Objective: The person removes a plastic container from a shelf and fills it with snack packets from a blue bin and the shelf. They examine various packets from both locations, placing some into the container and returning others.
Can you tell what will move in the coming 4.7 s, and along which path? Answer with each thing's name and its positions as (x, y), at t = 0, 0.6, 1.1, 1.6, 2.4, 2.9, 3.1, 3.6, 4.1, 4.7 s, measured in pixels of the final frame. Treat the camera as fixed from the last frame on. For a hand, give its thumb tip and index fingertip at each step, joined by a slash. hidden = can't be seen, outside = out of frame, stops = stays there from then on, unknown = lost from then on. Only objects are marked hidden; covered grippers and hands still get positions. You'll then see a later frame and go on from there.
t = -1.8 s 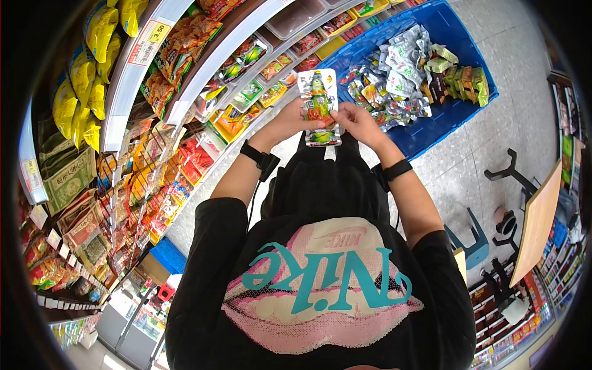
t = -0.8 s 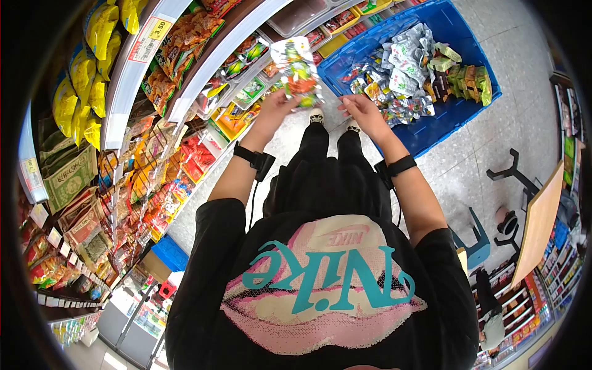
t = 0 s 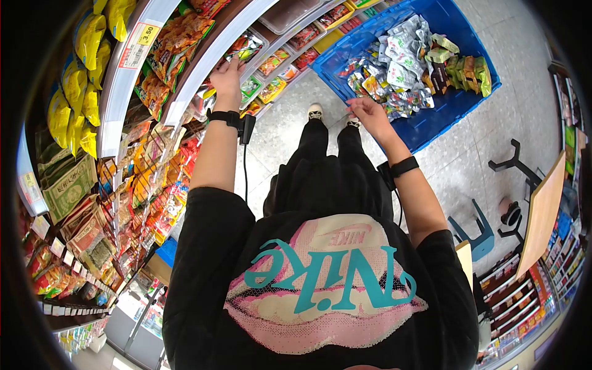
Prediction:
white and red snack packets: hidden hidden hidden hidden (395, 101) (392, 102) (390, 102) (377, 104) (394, 102) (380, 112)
left hand: (236, 55)/(226, 57) (255, 61)/(249, 53) (261, 66)/(259, 53) (272, 103)/(273, 93) (295, 120)/(297, 114) (293, 124)/(294, 118) (294, 125)/(295, 118) (297, 127)/(298, 120) (298, 126)/(300, 120) (351, 102)/(353, 95)
right hand: (353, 107)/(347, 103) (361, 109)/(357, 104) (381, 116)/(379, 113) (380, 124)/(379, 118) (383, 109)/(382, 105) (387, 110)/(386, 112) (384, 104)/(383, 105) (377, 106)/(373, 97) (393, 103)/(393, 105) (396, 110)/(397, 108)

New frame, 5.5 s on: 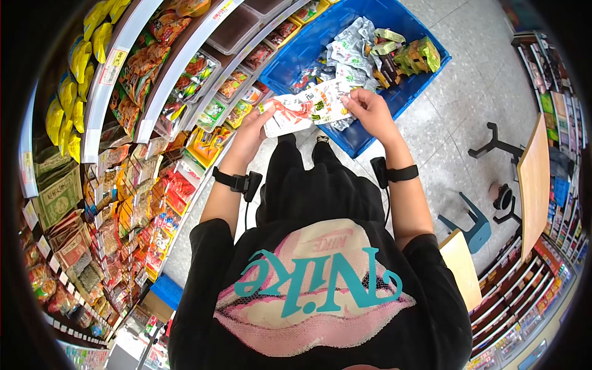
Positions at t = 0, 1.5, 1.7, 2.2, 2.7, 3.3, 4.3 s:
white and red snack packets: (305, 107) (171, 129) (168, 124) stops
white and red snack packet: hidden hidden hidden hidden (343, 111) (342, 116) (274, 102)
left hand: (270, 109)/(280, 106) (168, 137)/(173, 136) (166, 130)/(173, 137) (169, 135)/(174, 138) (208, 133)/(215, 132) (235, 153)/(239, 154) (257, 122)/(265, 112)
right hand: (343, 100)/(347, 105) (268, 117)/(267, 109) (271, 120)/(271, 111) (315, 111)/(319, 103) (348, 112)/(353, 115) (349, 108)/(351, 106) (303, 101)/(301, 100)

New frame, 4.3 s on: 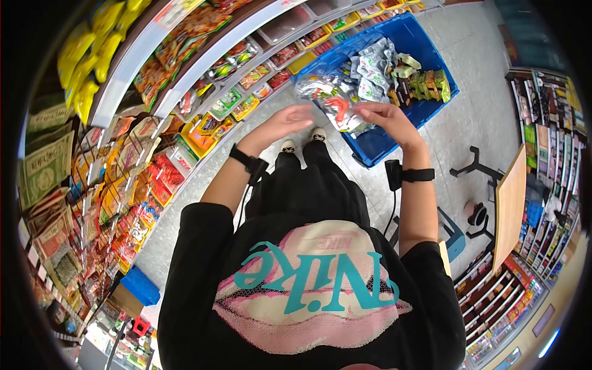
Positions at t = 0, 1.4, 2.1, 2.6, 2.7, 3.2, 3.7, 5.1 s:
white and red snack packet: (335, 105) (197, 101) (199, 92) (197, 96) stops
white and red snack packet: hidden hidden hidden hidden hidden (362, 121) (355, 125) (276, 105)
left hand: (309, 119)/(313, 111) (196, 103)/(195, 102) (204, 94)/(190, 90) (214, 107)/(202, 95) (215, 105)/(204, 91) (213, 102)/(196, 90) (222, 110)/(209, 92) (269, 99)/(271, 92)
right hand: (364, 112)/(356, 109) (322, 137)/(324, 132) (338, 130)/(339, 127) (372, 123)/(376, 124) (372, 125)/(375, 125) (353, 134)/(353, 131) (363, 122)/(363, 114) (320, 150)/(305, 138)

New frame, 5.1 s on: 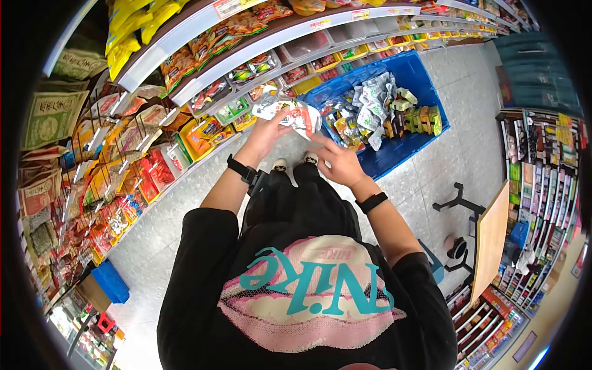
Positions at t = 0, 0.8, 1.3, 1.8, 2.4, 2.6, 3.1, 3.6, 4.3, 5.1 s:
white and red snack packet: (290, 115) (268, 148) (271, 143) (270, 140) (272, 125) (262, 121) (212, 92) stops
left hand: (285, 108)/(286, 103) (256, 130)/(259, 124) (262, 126)/(267, 121) (263, 124)/(265, 118) (273, 145)/(275, 139) (265, 138)/(265, 130) (208, 95)/(200, 95) (218, 110)/(209, 93) (227, 107)/(220, 84) (264, 140)/(264, 128)
right hand: (323, 162)/(312, 149) (289, 156)/(291, 154) (291, 152)/(294, 152) (288, 150)/(292, 151) (290, 145)/(291, 145) (290, 145)/(288, 139) (302, 148)/(300, 143) (311, 149)/(308, 143) (359, 152)/(359, 153) (342, 154)/(342, 151)

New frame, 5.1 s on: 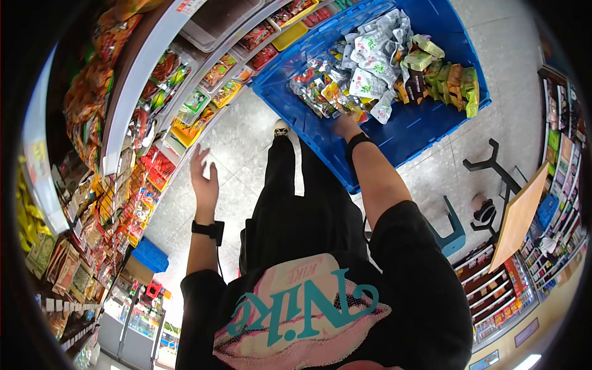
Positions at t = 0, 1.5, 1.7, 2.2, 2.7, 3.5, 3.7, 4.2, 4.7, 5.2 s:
yellow and white snack packet: (350, 109) (322, 141) (303, 189) (271, 199) (262, 212) (259, 199) (271, 196) (329, 178) (339, 115) (323, 96)
left hand: (212, 164)/(208, 149) (275, 167)/(278, 148) (288, 199)/(294, 176) (261, 234)/(264, 214) (246, 255)/(249, 237) (228, 229)/(240, 228) (245, 224)/(256, 222) (312, 218)/(315, 205) (348, 141)/(344, 136) (332, 120)/(318, 98)
right hand: (335, 133)/(337, 124) (359, 167)/(359, 159) (336, 204)/(336, 188) (285, 218)/(293, 199) (263, 227)/(268, 211) (254, 215)/(268, 200) (266, 215)/(280, 198) (347, 186)/(353, 176) (391, 145)/(390, 137) (350, 114)/(352, 102)

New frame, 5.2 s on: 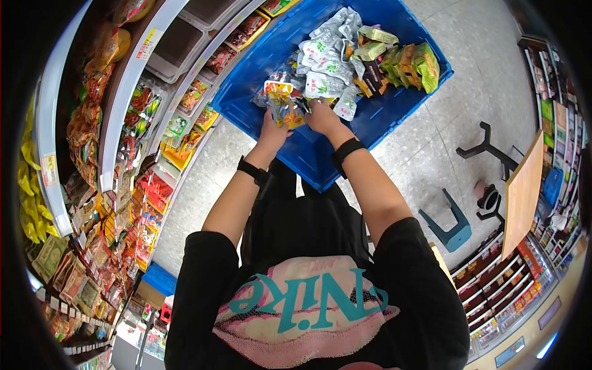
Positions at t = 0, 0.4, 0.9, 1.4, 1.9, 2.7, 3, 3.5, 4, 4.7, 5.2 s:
white pouch with green lettering: (324, 86) (323, 85) (328, 89) (330, 97) (314, 107) (293, 100) (289, 104) (288, 104) (289, 103) stops
left hand: (288, 123)/(275, 106) (285, 119)/(276, 97) (290, 121)/(292, 107) (289, 122)/(294, 109) (305, 128)/(298, 106) (294, 119)/(294, 118) (291, 118)/(291, 116) (290, 118)/(290, 116) (289, 119)/(289, 117) (295, 117)/(294, 118) (293, 123)/(289, 116)
right hand: (307, 116)/(310, 104) (312, 118)/(312, 98) (346, 90)/(345, 83) (349, 92)/(344, 88) (336, 95)/(330, 94) (300, 112)/(303, 117) (295, 113)/(298, 115) (292, 111)/(294, 114) (292, 110)/(295, 114) (298, 111)/(300, 112) (297, 112)/(298, 113)

